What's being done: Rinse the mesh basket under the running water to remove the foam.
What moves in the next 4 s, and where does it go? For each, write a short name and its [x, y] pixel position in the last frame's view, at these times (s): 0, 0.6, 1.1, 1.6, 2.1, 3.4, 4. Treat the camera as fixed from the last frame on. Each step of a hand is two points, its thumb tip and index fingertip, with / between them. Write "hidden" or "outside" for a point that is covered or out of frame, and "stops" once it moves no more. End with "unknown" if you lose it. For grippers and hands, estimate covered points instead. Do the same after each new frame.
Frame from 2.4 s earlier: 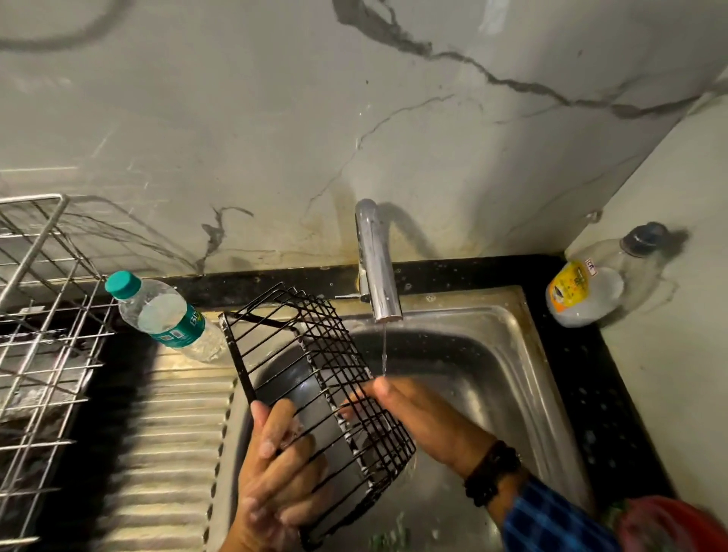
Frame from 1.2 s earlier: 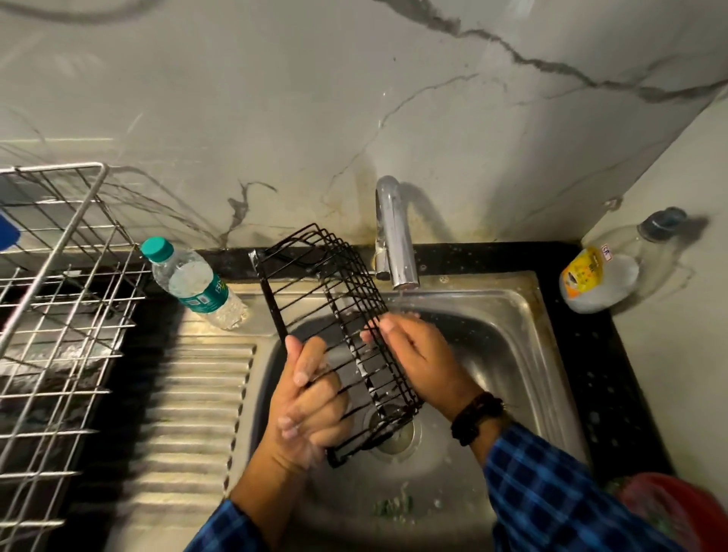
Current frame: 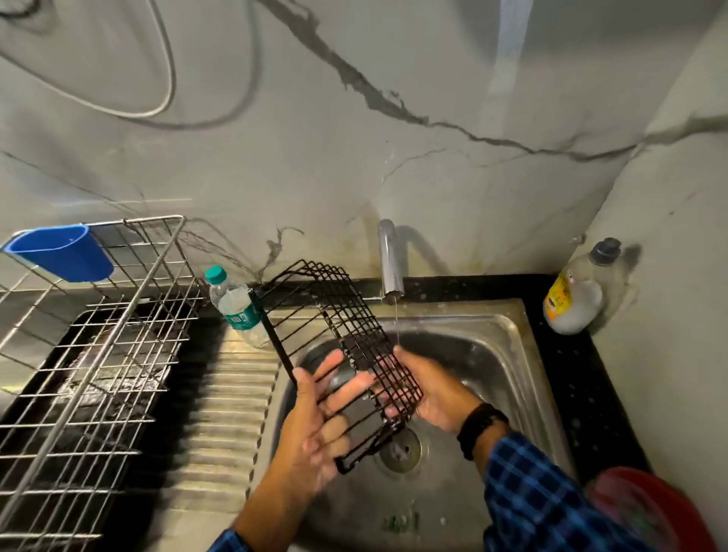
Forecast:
black wire mesh basket: [336, 359] [336, 346] [329, 336] [351, 330] [350, 343] [349, 350] [325, 350]
left hand: [306, 362]/[347, 359] [318, 352]/[329, 363] [286, 338]/[316, 365] [314, 351]/[331, 352] [332, 352]/[329, 357] [349, 386]/[335, 392] [325, 379]/[325, 375]
right hand: [395, 344]/[377, 362] [384, 317]/[379, 315] [408, 357]/[389, 345] [403, 312]/[409, 306] [410, 313]/[407, 328] [408, 365]/[440, 334] [367, 347]/[389, 301]

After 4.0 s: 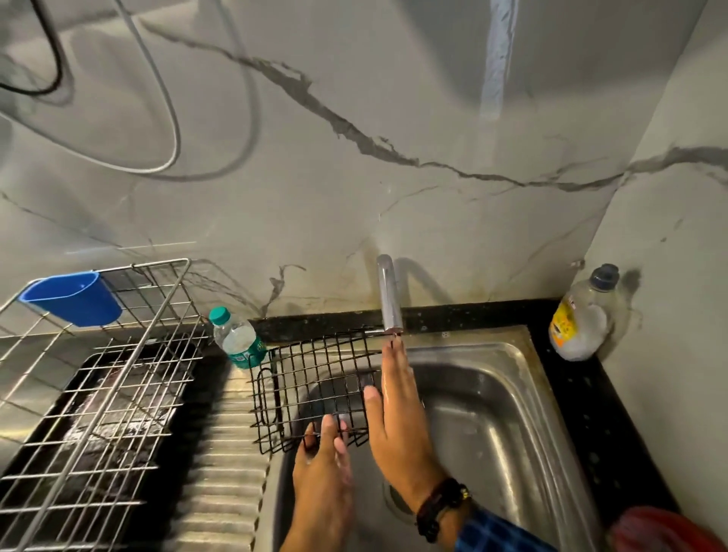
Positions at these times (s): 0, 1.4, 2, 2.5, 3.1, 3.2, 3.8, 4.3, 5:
black wire mesh basket: [328, 389] [389, 415] [381, 402] [390, 388] [420, 365] [421, 374] [424, 400] [419, 431] [439, 461]
left hand: [329, 419]/[329, 415] [340, 329]/[348, 367] [409, 331]/[399, 361] [343, 343]/[334, 373] [326, 358]/[365, 377] [354, 363]/[377, 389] [354, 400]/[359, 378] [348, 414]/[352, 385] [368, 391]/[364, 365]
right hand: [369, 386]/[390, 337] [444, 350]/[443, 367] [418, 329]/[420, 353] [422, 334]/[437, 361] [375, 401]/[405, 399] [377, 432]/[399, 422] [351, 494]/[358, 491] [374, 375]/[369, 378] [365, 379]/[373, 386]

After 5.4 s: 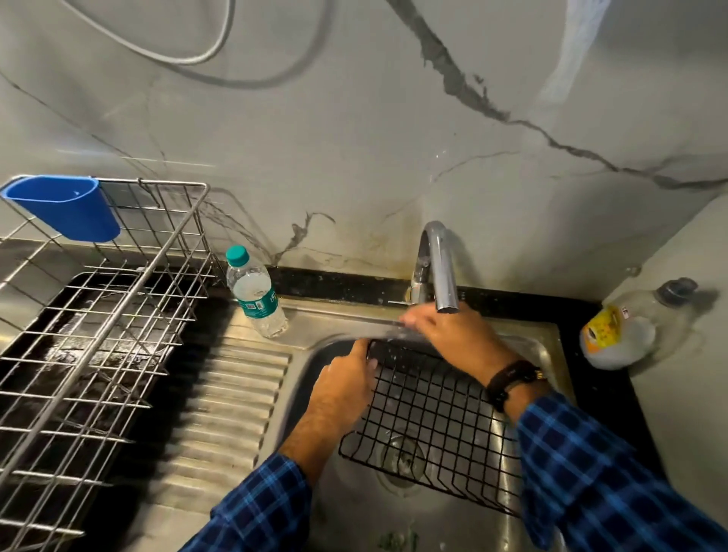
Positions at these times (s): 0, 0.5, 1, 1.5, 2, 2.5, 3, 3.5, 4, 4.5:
black wire mesh basket: [438, 423] [456, 438] [422, 412] [389, 433] [393, 437] [408, 448] [422, 401] [425, 391] [417, 395] [417, 372]
left hand: [374, 355]/[372, 345] [400, 355]/[396, 359] [358, 348]/[352, 368] [395, 356]/[394, 339] [408, 328]/[389, 328] [363, 342]/[356, 363] [372, 323]/[401, 346] [370, 316]/[405, 340] [360, 331]/[386, 345] [368, 342]/[390, 343]
right hand: [406, 318]/[405, 325] [398, 362]/[408, 374] [500, 344]/[499, 356] [449, 345]/[443, 372] [448, 346]/[441, 339] [450, 376]/[457, 358] [486, 323]/[434, 340] [471, 343]/[430, 363] [455, 342]/[441, 339] [483, 324]/[429, 359]

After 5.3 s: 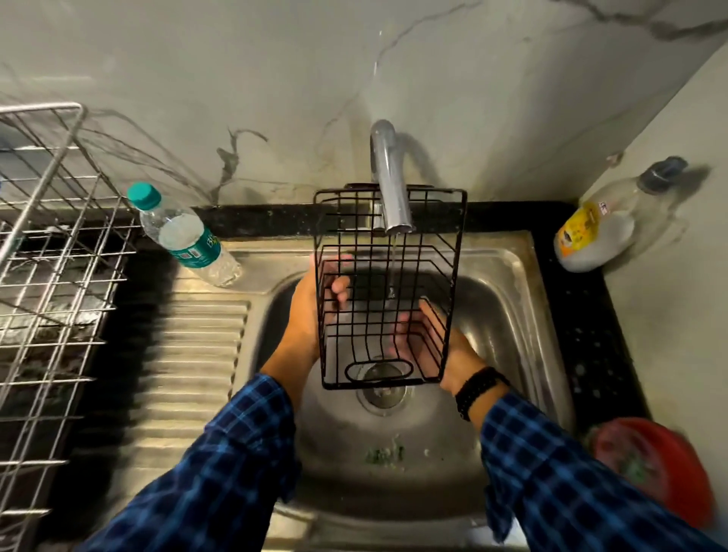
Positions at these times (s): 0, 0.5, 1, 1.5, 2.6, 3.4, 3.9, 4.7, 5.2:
black wire mesh basket: [384, 287] [382, 260] [395, 309] [381, 305] [386, 335] [383, 331] [407, 338] [427, 340] [443, 331]
left hand: [318, 256]/[352, 265] [313, 234]/[343, 235] [334, 255]/[364, 272] [316, 252]/[349, 266] [354, 248]/[374, 261] [326, 297]/[363, 308] [363, 259]/[338, 286] [344, 348]/[350, 327] [333, 287]/[372, 314]
right hand: [419, 300]/[401, 319] [433, 270]/[401, 293] [447, 273]/[419, 272] [417, 254]/[402, 260] [450, 246]/[439, 241] [399, 278]/[378, 278] [355, 324]/[342, 326] [508, 316]/[532, 271] [570, 273]/[538, 288]

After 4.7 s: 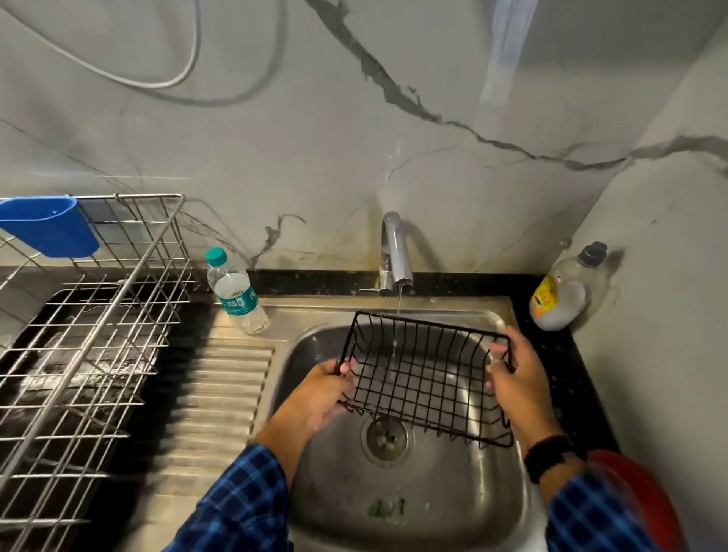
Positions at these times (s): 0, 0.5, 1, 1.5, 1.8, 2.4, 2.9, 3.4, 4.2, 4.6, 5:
black wire mesh basket: [425, 379] [438, 368] [421, 338] [415, 320] [437, 305] [361, 309] [372, 313] [384, 334] [395, 349] [374, 351] [384, 341]
left hand: [355, 385]/[361, 368] [350, 332]/[380, 358] [340, 327]/[361, 327] [337, 299]/[368, 316] [360, 289]/[376, 305] [291, 289]/[299, 306] [298, 307]/[320, 320] [294, 304]/[332, 318] [310, 330]/[337, 327] [295, 327]/[327, 335] [300, 323]/[320, 314]
right hand: [491, 359]/[507, 323] [528, 319]/[507, 330] [494, 319]/[478, 325] [485, 277]/[486, 275] [512, 274]/[515, 265] [425, 276]/[432, 267] [372, 326]/[373, 298] [444, 308]/[436, 302] [422, 306]/[437, 288] [380, 292]/[392, 304] [322, 313]/[335, 284]

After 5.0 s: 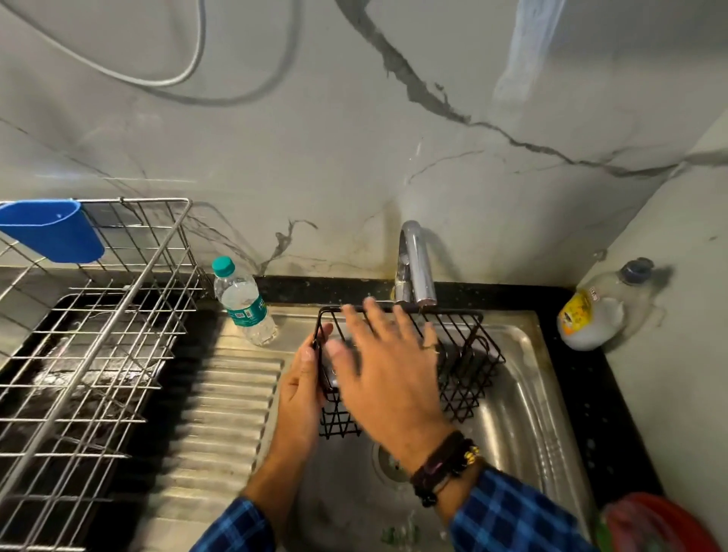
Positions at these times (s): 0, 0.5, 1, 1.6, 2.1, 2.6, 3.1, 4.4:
black wire mesh basket: [404, 366] [408, 401] [419, 382] [405, 374] [407, 386] [433, 362] [460, 357] [421, 379]
left hand: [312, 344]/[333, 331] [305, 357]/[335, 346] [382, 312]/[384, 358] [335, 363]/[344, 366] [329, 377]/[330, 339] [365, 345]/[367, 314] [421, 299]/[428, 284] [384, 376]/[375, 380]
right hand: [336, 336]/[350, 301] [369, 335]/[375, 354] [396, 296]/[393, 325] [468, 328]/[483, 369] [463, 350]/[454, 330] [507, 368]/[495, 332] [512, 406]/[512, 371] [463, 321]/[473, 334]

